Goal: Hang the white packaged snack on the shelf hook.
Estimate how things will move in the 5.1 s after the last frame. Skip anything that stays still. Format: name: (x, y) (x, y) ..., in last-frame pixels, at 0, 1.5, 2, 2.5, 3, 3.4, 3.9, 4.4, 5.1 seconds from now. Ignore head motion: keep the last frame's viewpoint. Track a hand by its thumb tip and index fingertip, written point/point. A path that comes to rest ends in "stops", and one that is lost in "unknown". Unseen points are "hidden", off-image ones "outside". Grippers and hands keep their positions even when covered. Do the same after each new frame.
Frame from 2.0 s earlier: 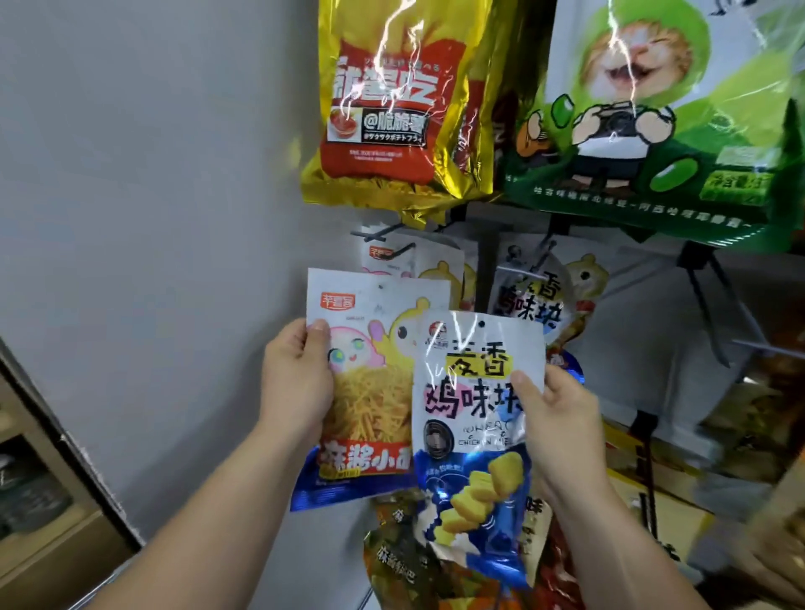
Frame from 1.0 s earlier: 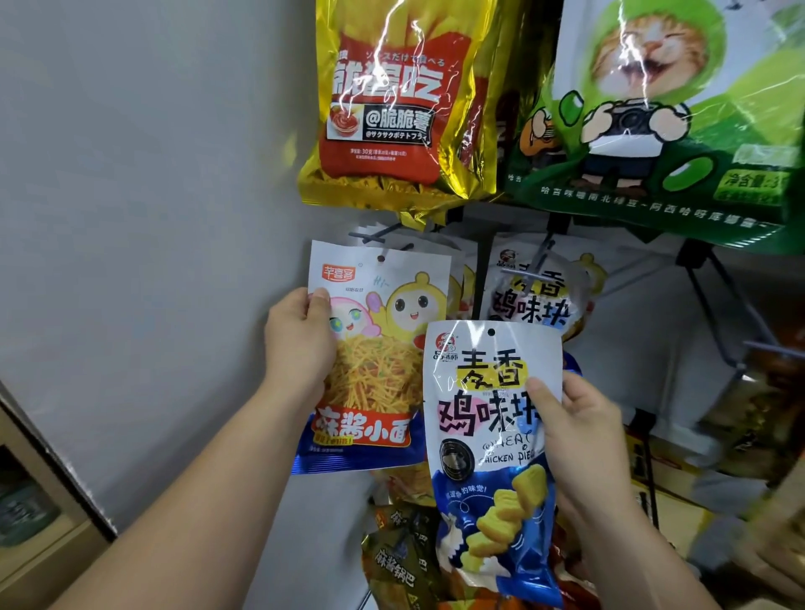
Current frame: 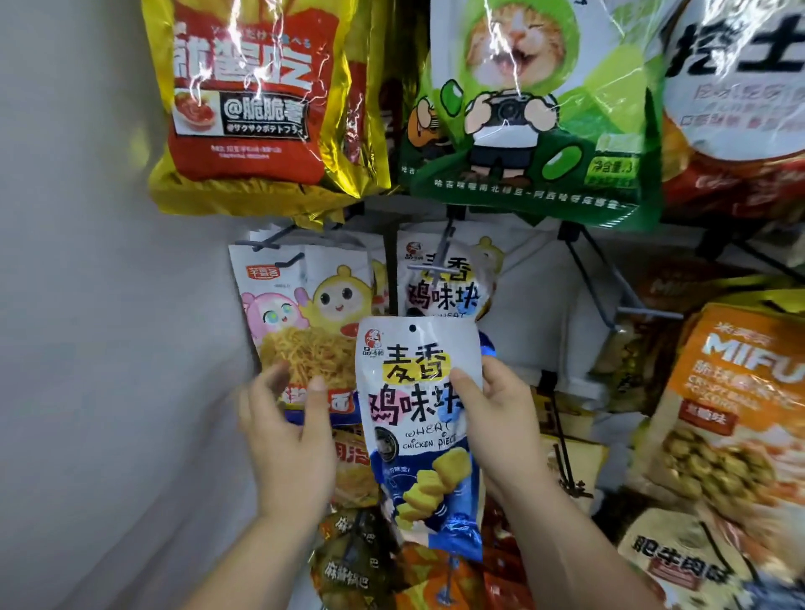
white and blue chicken snack packet: (421, 431) (308, 430) (352, 431) (552, 296) (769, 227) (759, 239) (754, 249) (731, 264) outside
white and green chicken snack packet: (443, 302) (418, 384) (509, 498) outside outside outside outside outside outside
left hand: (314, 374)/(287, 359) (265, 367)/(274, 356) (303, 369)/(314, 345) (668, 16)/outside outside outside outside outside outside
right hand: (455, 364)/(445, 362) (458, 324)/(452, 324) (559, 379)/(553, 408) outside outside outside outside outside outside

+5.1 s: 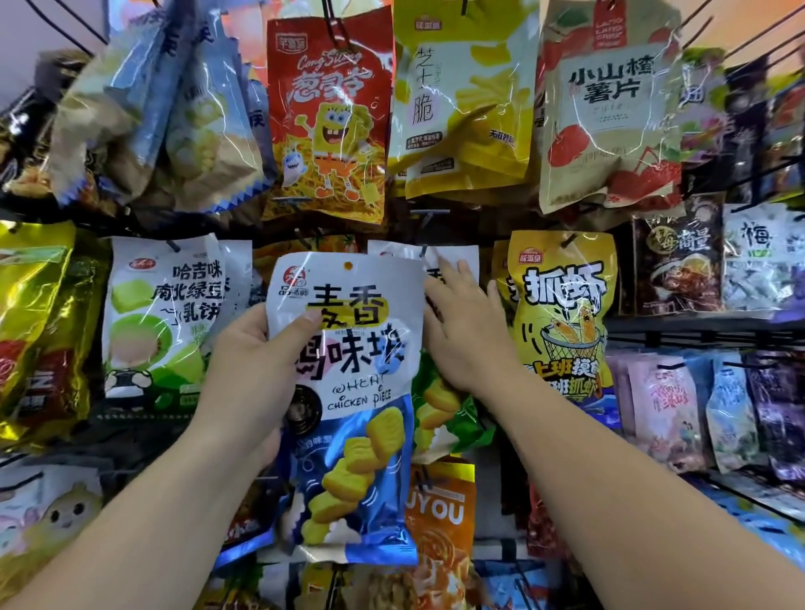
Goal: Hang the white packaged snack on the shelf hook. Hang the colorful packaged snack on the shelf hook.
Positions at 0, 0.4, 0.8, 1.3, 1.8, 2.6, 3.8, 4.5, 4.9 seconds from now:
white and blue chicken snack packet: (346, 405) (419, 364) (424, 359) (418, 362) (428, 355) (425, 357) (339, 375) stops
white and green chicken snack packet: (443, 352) (492, 423) (492, 423) hidden hidden hidden hidden hidden hidden
white cartoon noodle snack packet: (169, 470) (169, 470) (169, 470) (169, 470) (169, 470) (169, 470) (169, 470) (212, 480) (195, 496)
left hand: (314, 311)/(322, 302) (393, 279)/(396, 277) (404, 281)/(406, 282) (403, 287)/(373, 258) (444, 370)/(402, 299) (434, 378)/(398, 307) (207, 526)/(193, 494) (212, 482)/(197, 485) unknown
right hand: (415, 295)/(412, 267) (455, 250)/(459, 246) (469, 242)/(480, 274) (420, 297)/(426, 268) (417, 308)/(417, 271) (433, 335)/(439, 290) (234, 517)/(265, 488) (253, 452)/(255, 453) (242, 457)/(231, 481)

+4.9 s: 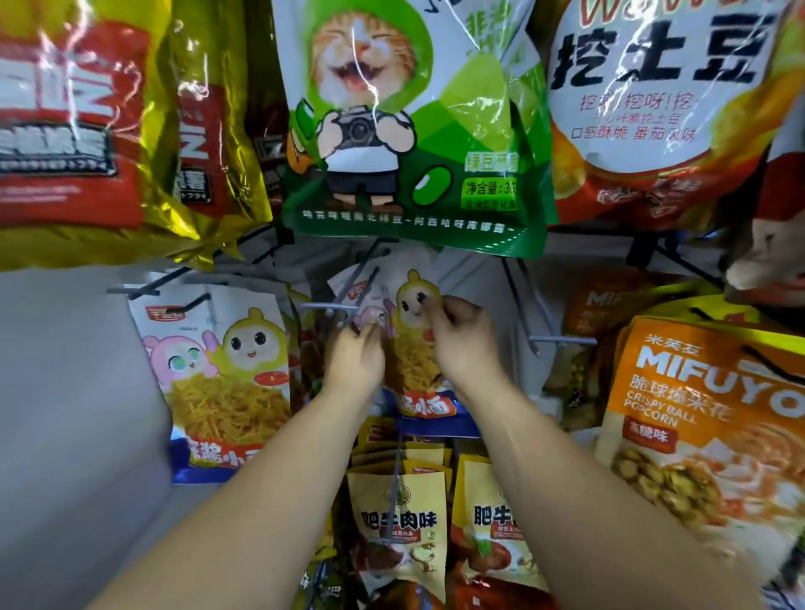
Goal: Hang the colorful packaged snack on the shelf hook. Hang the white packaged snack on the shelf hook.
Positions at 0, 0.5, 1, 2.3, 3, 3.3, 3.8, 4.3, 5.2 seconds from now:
white cartoon noodle snack packet: (405, 342) (391, 399) (330, 474) (209, 421) (223, 389) (204, 400) (219, 384) stops
white and green chicken snack packet: hidden (337, 300) (337, 300) (337, 300) (337, 300) (374, 311) (383, 319) (345, 388) outside
right hand: (429, 297)/(422, 325) (415, 331)/(410, 374) (399, 380)/(391, 426) (254, 314)/(260, 382) (372, 316)/(377, 342) (406, 306)/(420, 320) (397, 304)/(416, 325) (388, 349)/(402, 370) (521, 481)/(513, 480)

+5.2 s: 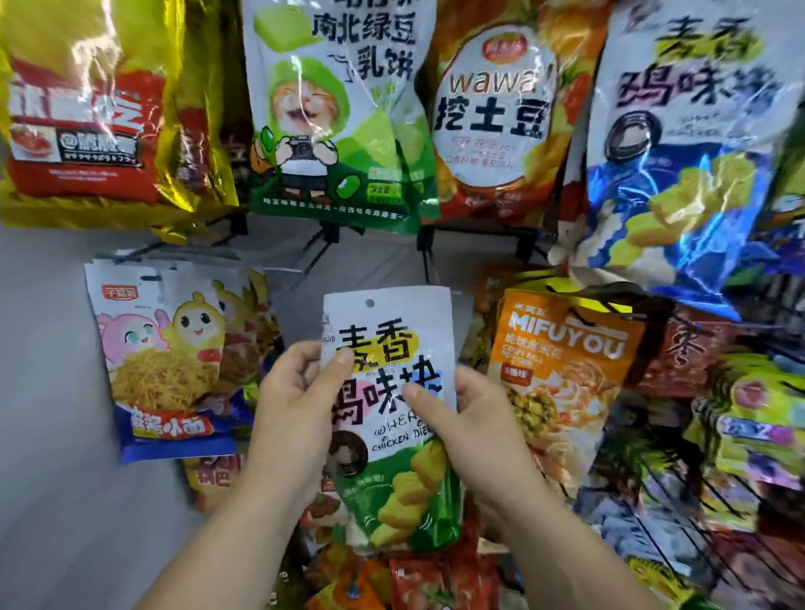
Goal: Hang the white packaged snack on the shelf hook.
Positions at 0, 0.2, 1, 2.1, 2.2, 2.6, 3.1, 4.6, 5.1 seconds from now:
white and green chicken snack packet: (392, 418) (463, 415) (698, 187) (701, 156) (694, 160) (659, 158) (661, 165) (651, 161) (669, 148)
left hand: (344, 355)/(348, 351) (423, 352)/(416, 333) (744, 36)/(740, 12) outside/(804, 79) (803, 245)/(796, 92) (758, 232)/(769, 85) (742, 197)/(684, 50) (725, 200)/(655, 85) (780, 189)/(672, 77)
right hand: (409, 383)/(405, 384) (495, 379)/(496, 368) outside (777, 48)/outside (750, 79)/outside (726, 97)/(801, 15) (732, 94)/(801, 34) (709, 122)/(775, 61) (726, 39)/outside

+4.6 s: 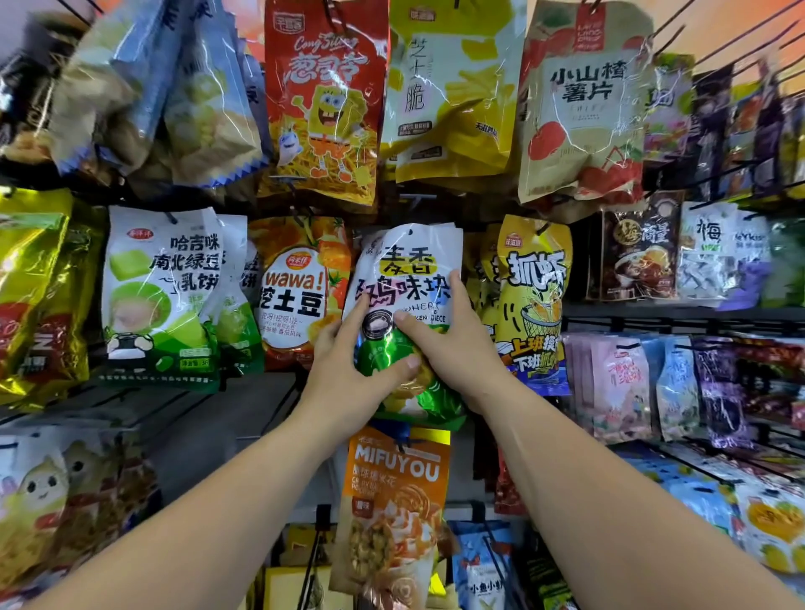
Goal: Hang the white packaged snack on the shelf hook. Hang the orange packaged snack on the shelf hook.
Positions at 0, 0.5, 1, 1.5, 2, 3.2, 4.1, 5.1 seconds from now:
orange MIFUYOU popcorn packet: (392, 516) (392, 516) (392, 516) (392, 516) (392, 516) (393, 514) (393, 573) (238, 553)
left hand: (415, 357)/(366, 289) (433, 350)/(379, 283) (419, 349)/(375, 283) (428, 350)/(376, 290) (428, 367)/(377, 293) (360, 495)/(334, 480) (334, 524)/(347, 537) (209, 491)/(225, 492)
right hand: (395, 310)/(453, 267) (406, 262)/(429, 212) (390, 281)/(423, 233) (386, 298)/(421, 245) (395, 296)/(439, 252) (430, 499)/(437, 490) (439, 517)/(429, 530) (291, 452)/(292, 477)

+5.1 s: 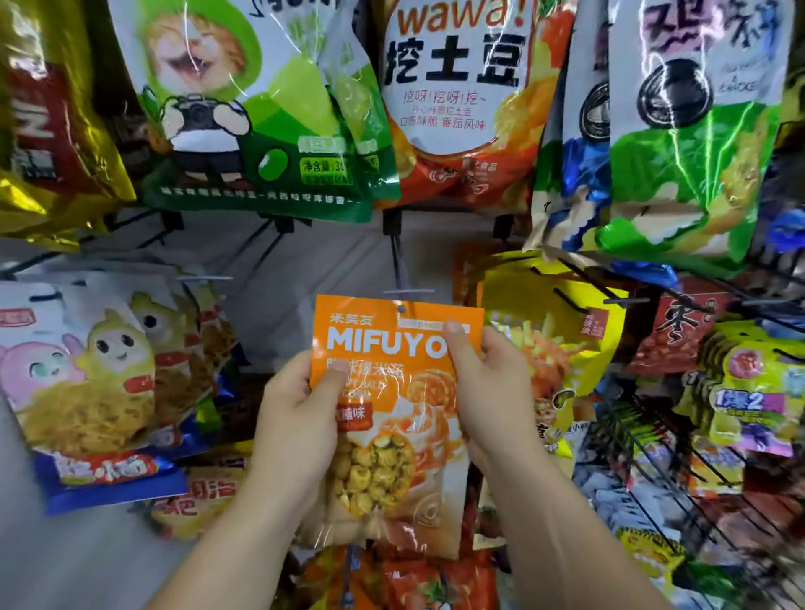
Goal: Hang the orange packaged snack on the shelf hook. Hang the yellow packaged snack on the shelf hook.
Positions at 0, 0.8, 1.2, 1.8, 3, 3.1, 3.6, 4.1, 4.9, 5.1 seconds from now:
orange MIFUYOU popcorn packet: (392, 425) (384, 324) (390, 310) (403, 288) stops
yellow sweet potato snack packet: (553, 346) (553, 346) (538, 357) (574, 406) (643, 466) (637, 470) (624, 492) (576, 490) (549, 474) (543, 463)
orange MIFUYOU popcorn packet: hidden hidden hidden (490, 336) (553, 386) (562, 392) (500, 439) (418, 420) (397, 402) (395, 373)
left hand: (339, 356)/(358, 358) (350, 280)/(365, 287) (353, 289)/(357, 289) (463, 339)/(463, 332) (490, 357)/(494, 372) (500, 363)/(503, 376) (421, 403)/(441, 421) (334, 388)/(357, 404) (320, 371)/(341, 387) (324, 343)/(342, 356)
right hand: (446, 312)/(436, 340) (564, 345)/(618, 343) (576, 353)/(592, 390) (624, 383)/(620, 391) (662, 405)/(649, 415) (661, 406)/(645, 417) (641, 425)/(631, 425) (595, 420)/(581, 419) (573, 412)/(559, 410) (572, 408)/(558, 411)

